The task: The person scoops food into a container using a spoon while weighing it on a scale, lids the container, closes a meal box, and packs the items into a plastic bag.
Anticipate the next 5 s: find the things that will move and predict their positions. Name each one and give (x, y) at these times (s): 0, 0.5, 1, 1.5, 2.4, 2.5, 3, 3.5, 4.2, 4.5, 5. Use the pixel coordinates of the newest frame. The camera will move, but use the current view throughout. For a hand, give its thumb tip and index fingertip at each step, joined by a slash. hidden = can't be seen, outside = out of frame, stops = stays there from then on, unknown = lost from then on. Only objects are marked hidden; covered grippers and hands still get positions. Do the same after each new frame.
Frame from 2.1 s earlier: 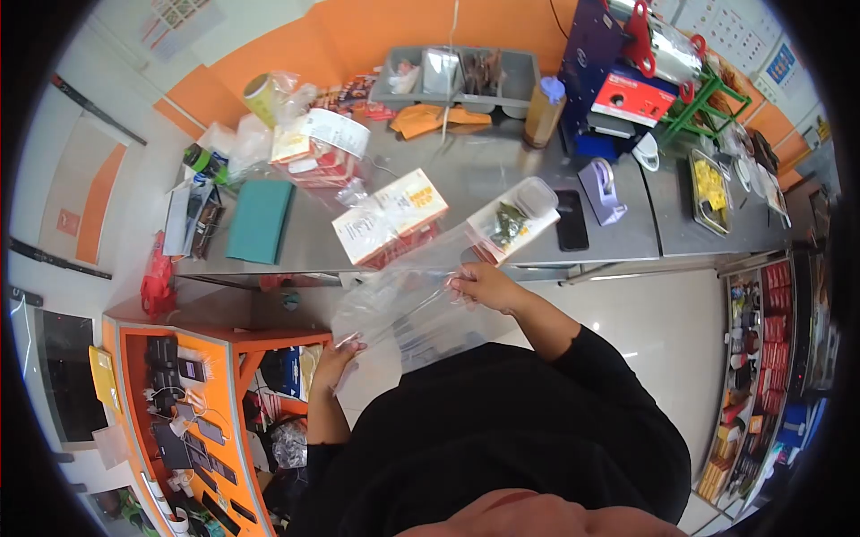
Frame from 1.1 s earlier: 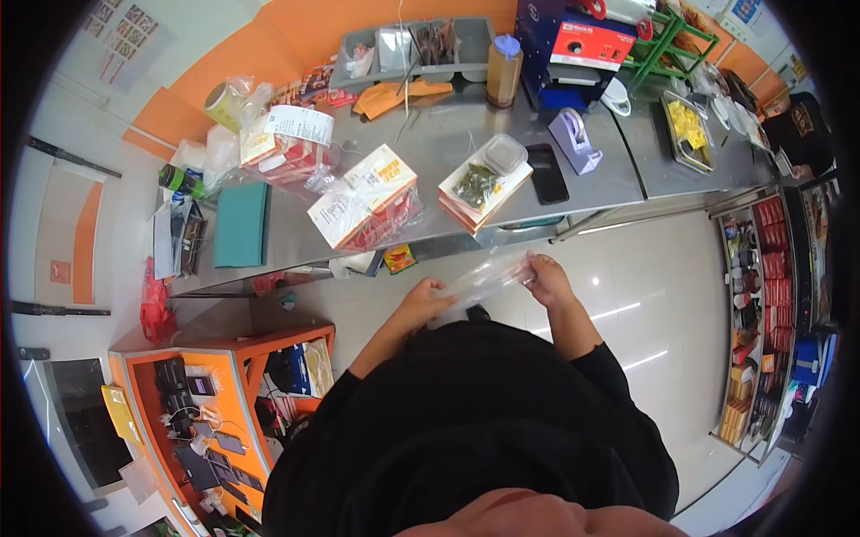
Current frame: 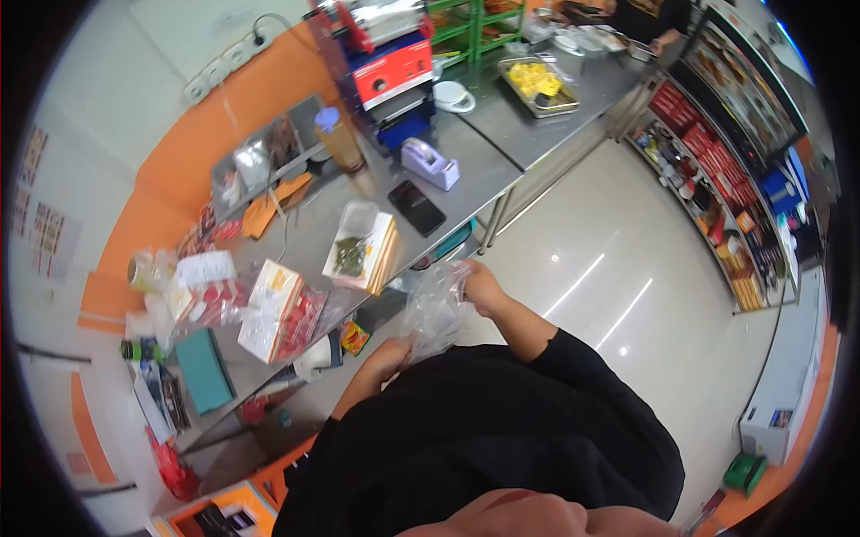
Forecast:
large clear plastic bag: (435, 309) (419, 310) (399, 306) (397, 317) (397, 296) (391, 300) (446, 293) (449, 291) (314, 353) (316, 379) (273, 313)
tied bag of meal boxes: (279, 313) (279, 313) (279, 313) (279, 313) (279, 313) (279, 313) (280, 313) (236, 316) stops
left hand: (407, 328)/(411, 339) (394, 327)/(405, 331) (354, 321)/(356, 318) (351, 320)/(363, 322) (351, 327)/(341, 323) (341, 332)/(330, 327) (314, 316)/(317, 305) (258, 336)/(272, 333) (261, 367)/(257, 351) (272, 385)/(267, 378) (265, 361)/(256, 356)
right hand: (453, 276)/(446, 268) (439, 291)/(431, 282) (443, 276)/(438, 264) (420, 309)/(416, 303) (455, 263)/(447, 255) (456, 262)/(451, 252) (485, 248)/(476, 243) (496, 257)/(490, 253) (335, 289)/(334, 281) (324, 343)/(324, 333) (286, 243)/(276, 241)

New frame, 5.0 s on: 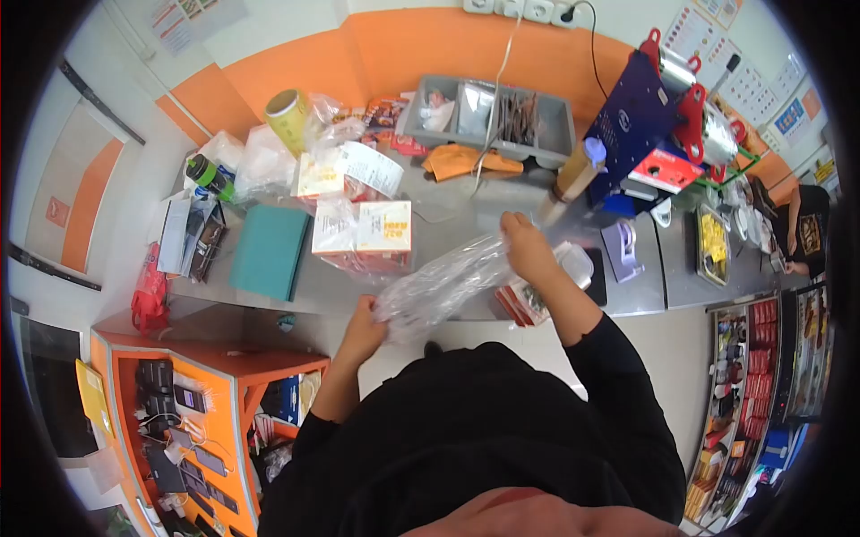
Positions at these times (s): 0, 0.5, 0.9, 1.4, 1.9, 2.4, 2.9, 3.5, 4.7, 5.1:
large clear plastic bag: (443, 285) (478, 248) (477, 265) (480, 265) (486, 261) (480, 267) (485, 265) (479, 235) (457, 252) (452, 264)
meal box topped with greens packet and lidded container: (551, 282) (551, 282) (551, 282) (551, 282) (551, 282) (551, 282) (551, 282) (551, 282) (544, 274) (532, 210)
small crumpled clear plastic packet: (434, 110) (434, 110) (434, 109) (434, 108) (433, 87) (421, 107) (419, 81) (455, 262) hidden hidden
left hand: (387, 316)/(377, 302) (431, 288)/(418, 283) (436, 300)/(422, 290) (437, 299)/(424, 293) (439, 300)/(425, 294) (445, 299)/(432, 296) (442, 308)/(433, 299) (433, 270)/(430, 264) (413, 277)/(428, 285) (404, 286)/(401, 292)
right hand: (512, 238)/(505, 228) (450, 128)/(453, 126) (441, 122)/(442, 116) (440, 118)/(440, 113) (445, 69)/(446, 70) (419, 94)/(419, 99) (435, 57)/(426, 60) (481, 253)/(467, 257) (571, 289)/(524, 254) (553, 230)/(522, 187)

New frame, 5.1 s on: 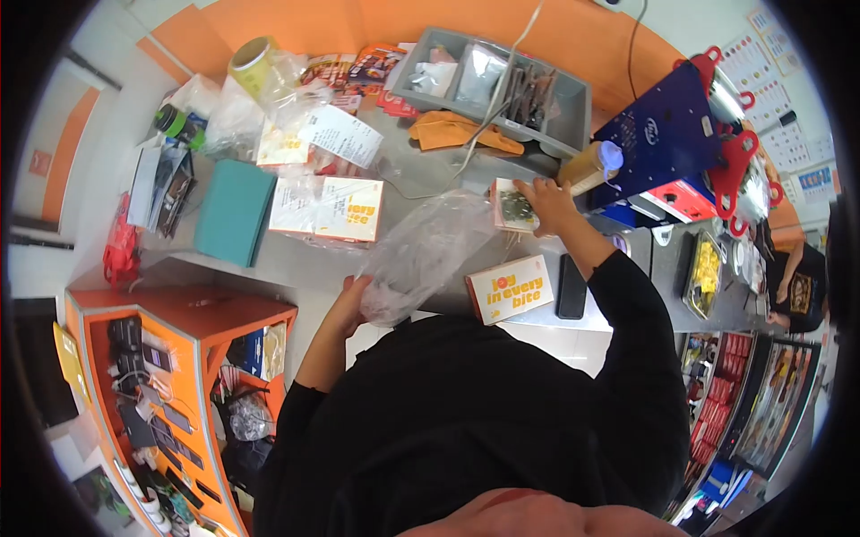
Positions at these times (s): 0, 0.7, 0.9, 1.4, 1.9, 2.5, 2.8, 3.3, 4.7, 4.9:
large clear plastic bag: (423, 252) (436, 259) (435, 268) (443, 281) (448, 287) (452, 286) (453, 281) (449, 280) (442, 283) (442, 280)
meal box with yellow lettering: (511, 289) (531, 298) (526, 300) (447, 282) (449, 292) (450, 293) (457, 292) (454, 283) stops
left hand: (366, 274)/(364, 275) (374, 268)/(375, 252) (397, 265)/(396, 258) (400, 277)/(393, 264) (392, 271)/(391, 271) (399, 266)/(394, 260) (402, 247)/(398, 247) (384, 293)/(374, 278) (386, 314)/(381, 254) (388, 303)/(377, 248)
right hand: (542, 233)/(517, 179) (553, 325)/(539, 266) (559, 326)/(546, 254) (469, 305)/(454, 250) (476, 315)/(456, 262) (474, 319)/(459, 267) (476, 319)/(462, 266) (472, 311)/(482, 268) (548, 237)/(527, 178) (541, 237)/(512, 185)

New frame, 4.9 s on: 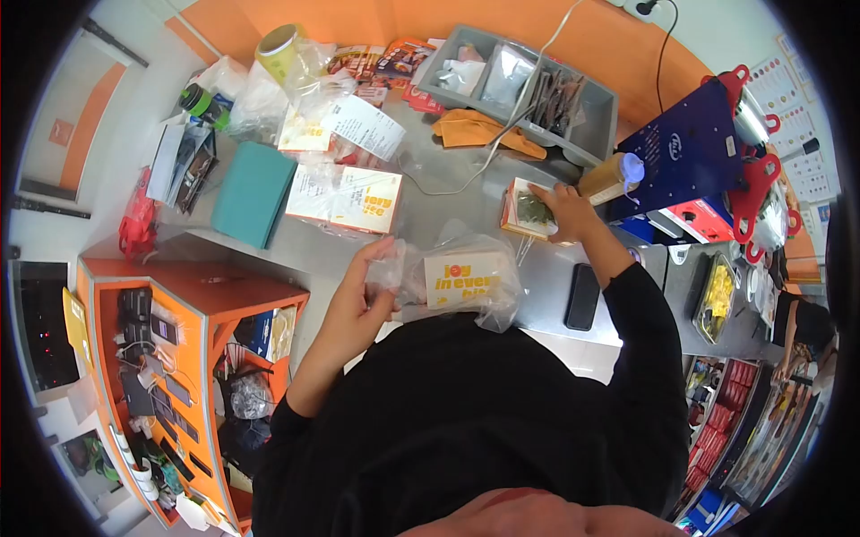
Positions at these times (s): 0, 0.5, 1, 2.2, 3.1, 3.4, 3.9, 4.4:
large clear plastic bag: (450, 278) (427, 284) (393, 285) (475, 290) (466, 280) (477, 280) (475, 279) (468, 272)
meal box topped with greens packet and lidded container: (537, 209) (472, 193) (442, 271) (468, 276) stops
left hand: (394, 296)/(389, 240) (327, 262)/(357, 229) (303, 267)/(344, 245) (455, 306)/(471, 256) (428, 296)/(428, 283) (474, 301)/(493, 273) (448, 275)/(458, 251) (452, 316)/(460, 282)
right hand: (556, 244)/(532, 189) (512, 243)/(455, 158) (462, 311)/(418, 254) (512, 288)/(512, 284) (504, 312)/(518, 272) (481, 312)/(483, 277) (499, 297)/(498, 284) (458, 297)/(460, 276)

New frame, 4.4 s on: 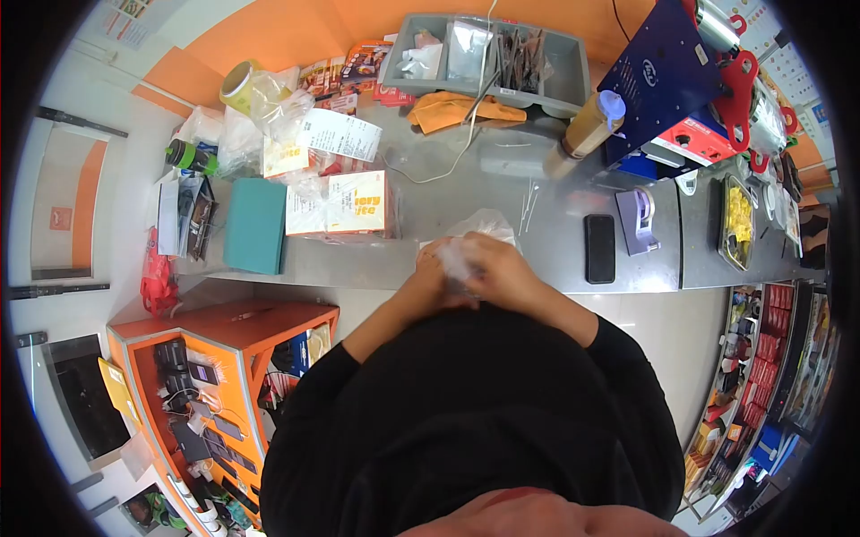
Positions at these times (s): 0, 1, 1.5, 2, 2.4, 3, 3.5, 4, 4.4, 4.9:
large clear plastic bag: (468, 248) (480, 253) (491, 262) (492, 255) (495, 267) (545, 245) (672, 297) (621, 265) (517, 252) (489, 256)
meal box with yellow lettering: hidden hidden hidden hidden hidden (528, 357) (589, 407) hidden hidden hidden
meal box topped with greens packet and lidded container: (477, 253) (477, 253) (477, 253) (477, 253) (477, 253) (513, 220) (629, 256) (585, 252) (506, 261) (475, 263)
left hand: (465, 296)/(465, 260) (471, 278)/(482, 262) (479, 261)/(483, 258) (485, 263)/(490, 258) (473, 274)/(486, 267) (594, 165)/(549, 132) unknown
right hand: (459, 274)/(457, 253) (474, 284)/(471, 277) (558, 225)/(551, 222) (512, 292)/(505, 275) (505, 302)/(501, 287) (493, 278)/(521, 306) (559, 173)/(615, 177) (544, 178)/(538, 164) (558, 204)/(552, 212) (528, 215)/(533, 211)

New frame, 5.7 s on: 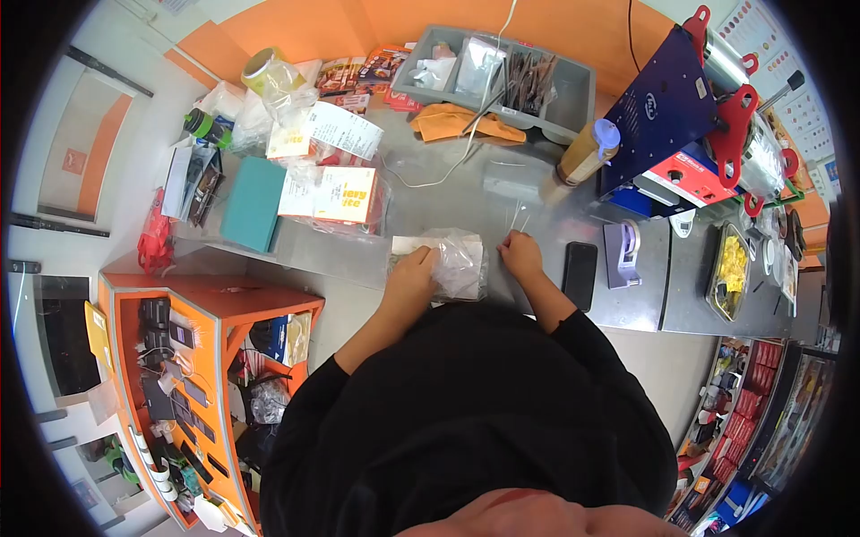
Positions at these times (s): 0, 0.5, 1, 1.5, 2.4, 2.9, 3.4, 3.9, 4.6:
large clear plastic bag: (450, 264) (445, 267) (433, 281) (440, 261) (435, 251) (432, 261) (433, 262) (429, 264) (439, 265)
white cable tie: (513, 224) hidden hidden hidden hidden (448, 258) (448, 258) (449, 253) (459, 245)
left hand: (432, 280)/(435, 259) (433, 284)/(436, 271) (435, 279)/(437, 269) (425, 262)/(428, 251) (431, 267)/(435, 258) (435, 280)/(435, 266) (436, 280)/(435, 266) (438, 283)/(440, 269) (431, 279)/(432, 267)
right hand: (500, 247)/(508, 244) (474, 252)/(473, 242) (445, 267)/(432, 259) (451, 258)/(448, 250) (446, 288)/(440, 278) (453, 259)/(452, 253) (453, 268)/(453, 262) (450, 259)/(447, 247) (463, 253)/(462, 247)

